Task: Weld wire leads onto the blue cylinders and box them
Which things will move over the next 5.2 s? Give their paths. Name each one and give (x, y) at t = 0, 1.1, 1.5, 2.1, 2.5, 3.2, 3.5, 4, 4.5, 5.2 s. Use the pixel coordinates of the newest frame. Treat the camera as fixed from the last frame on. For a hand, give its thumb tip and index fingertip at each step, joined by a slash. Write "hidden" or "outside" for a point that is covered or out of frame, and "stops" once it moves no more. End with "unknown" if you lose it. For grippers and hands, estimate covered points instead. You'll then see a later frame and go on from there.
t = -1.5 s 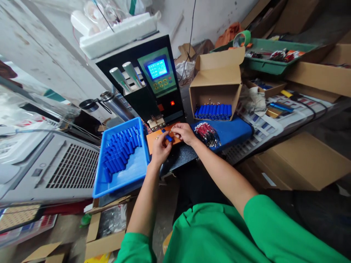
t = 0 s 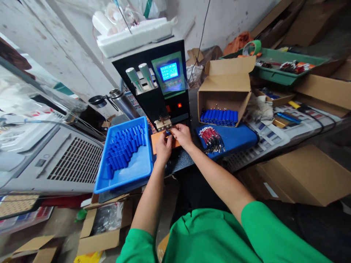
blue cylindrical battery cell: (168, 133) (167, 134) (168, 134) (169, 135) (171, 135) (200, 116) (200, 118) (202, 114) stops
right hand: (170, 127)/(173, 131) (168, 128)/(170, 132) (169, 128)/(170, 132) (174, 134)/(174, 134) (170, 136)/(170, 134) (201, 114)/(199, 111) (199, 116)/(199, 115) (202, 113)/(201, 110) (211, 121)/(208, 124) (207, 123)/(205, 126)

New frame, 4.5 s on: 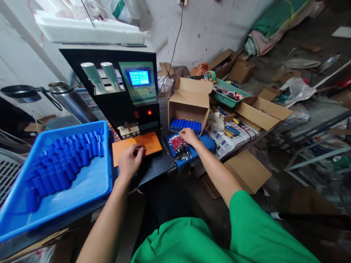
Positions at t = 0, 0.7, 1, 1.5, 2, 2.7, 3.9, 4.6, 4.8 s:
red and black wire lead: hidden hidden (177, 137) (180, 133) (182, 130) (169, 136) (139, 162) (142, 158) (142, 156)
left hand: (142, 148)/(142, 146) (142, 148)/(142, 146) (142, 148)/(142, 146) (143, 148)/(142, 146) (142, 148)/(142, 146) (145, 151)/(145, 149) (108, 180)/(110, 178) (32, 213)/(23, 204) (26, 213)/(23, 207)
right hand: (180, 134)/(178, 136) (177, 135)/(175, 138) (178, 135)/(176, 137) (179, 129)/(180, 132) (183, 123)/(184, 127) (168, 125)/(169, 131) (134, 161)/(139, 161) (139, 157)/(141, 158) (139, 156)/(141, 158)

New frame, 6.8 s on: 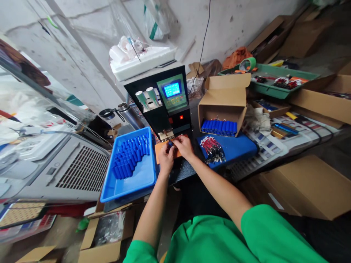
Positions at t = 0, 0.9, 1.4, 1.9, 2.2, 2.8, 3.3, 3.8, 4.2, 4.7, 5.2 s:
red and black wire lead: (174, 140) (173, 141) (173, 141) (173, 141) (175, 141) (177, 143) (177, 143) (175, 148) (175, 147) (181, 144) (178, 143)
left hand: (173, 146)/(173, 141) (173, 146)/(172, 142) (173, 146)/(172, 142) (173, 146)/(172, 142) (174, 145)/(173, 142) (171, 146)/(169, 142) (171, 157)/(171, 157) (173, 149)/(174, 152) (176, 153)/(175, 148) (176, 151)/(175, 144) (175, 145)/(174, 145)
right hand: (173, 140)/(174, 142) (173, 140)/(173, 141) (173, 140)/(173, 142) (173, 140)/(173, 142) (173, 141)/(174, 143) (176, 142)/(180, 146) (176, 141)/(181, 146) (175, 148)/(177, 149) (177, 144)/(179, 146) (179, 139)/(182, 143) (178, 139)/(181, 143)

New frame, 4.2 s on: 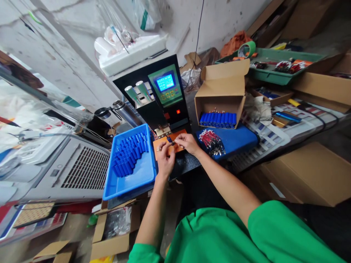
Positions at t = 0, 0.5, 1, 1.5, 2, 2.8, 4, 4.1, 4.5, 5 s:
blue cylindrical battery cell: (167, 145) (170, 146) (167, 141) (169, 141) (169, 140) (169, 140) (169, 140) (169, 140) (172, 141) (172, 139)
red and black wire lead: (173, 143) (178, 139) (176, 138) (173, 137) (171, 136) (170, 136) (171, 137) (172, 138) (173, 139) hidden
left hand: (174, 149)/(173, 144) (174, 147)/(173, 140) (173, 141)/(172, 141) stops
right hand: (174, 140)/(177, 142) (176, 134)/(179, 138) (175, 135)/(178, 138) (173, 134)/(176, 137) (169, 135)/(172, 138) (168, 136)/(172, 140) (171, 138)/(173, 140) (174, 139)/(175, 140) (173, 141)/(172, 137) (169, 141)/(172, 140)

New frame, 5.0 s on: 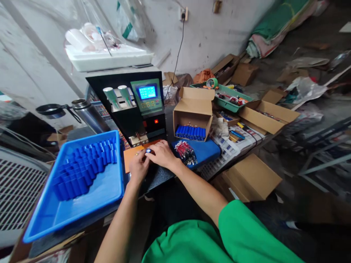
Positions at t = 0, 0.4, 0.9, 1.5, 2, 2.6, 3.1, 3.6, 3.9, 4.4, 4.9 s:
blue cylindrical battery cell: (149, 151) (166, 139) (176, 130) (177, 130) (178, 128) (178, 128) (178, 128) (178, 128) (178, 128) hidden hidden
red and black wire lead: hidden hidden hidden hidden hidden hidden (184, 144) (192, 134) (195, 130) (163, 158) (155, 162)
left hand: (148, 155)/(148, 150) (151, 154)/(149, 150) (151, 154)/(150, 152) (151, 154)/(149, 152) (151, 154)/(150, 151) (152, 154)/(149, 152) (152, 154)/(150, 151) (152, 154)/(150, 151) (152, 154)/(150, 151) (164, 164)/(161, 162) (155, 166)/(154, 167)
right hand: (146, 153)/(148, 153) (166, 138)/(166, 136) (175, 131)/(174, 130) (176, 132)/(175, 126) (189, 136)/(188, 138) (183, 140)/(180, 141) (183, 142)/(185, 145) (189, 129)/(192, 133) (194, 122)/(197, 127) (163, 145)/(167, 150) (155, 151)/(159, 157)

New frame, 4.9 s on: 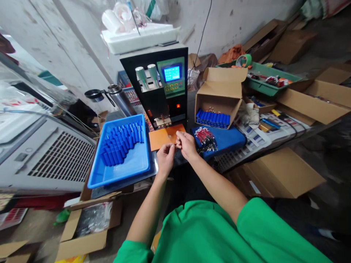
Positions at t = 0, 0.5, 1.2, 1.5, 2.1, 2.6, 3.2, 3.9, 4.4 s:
blue cylindrical battery cell: hidden hidden (111, 157) (128, 149) (166, 133) stops
red and black wire lead: (175, 141) (171, 144) (174, 139) (175, 136) (176, 131) (170, 128) stops
left hand: (175, 144)/(174, 146) (169, 148)/(169, 152) (124, 162)/(119, 157) (136, 149)/(133, 145) (171, 133)/(169, 131) stops
right hand: (176, 130)/(179, 136) (168, 147)/(171, 148) (171, 140)/(174, 141) (174, 134)/(176, 136) (176, 129)/(177, 132) (170, 126)/(170, 128) (167, 128)/(168, 129) (167, 127)/(167, 129) (170, 130)/(173, 134)

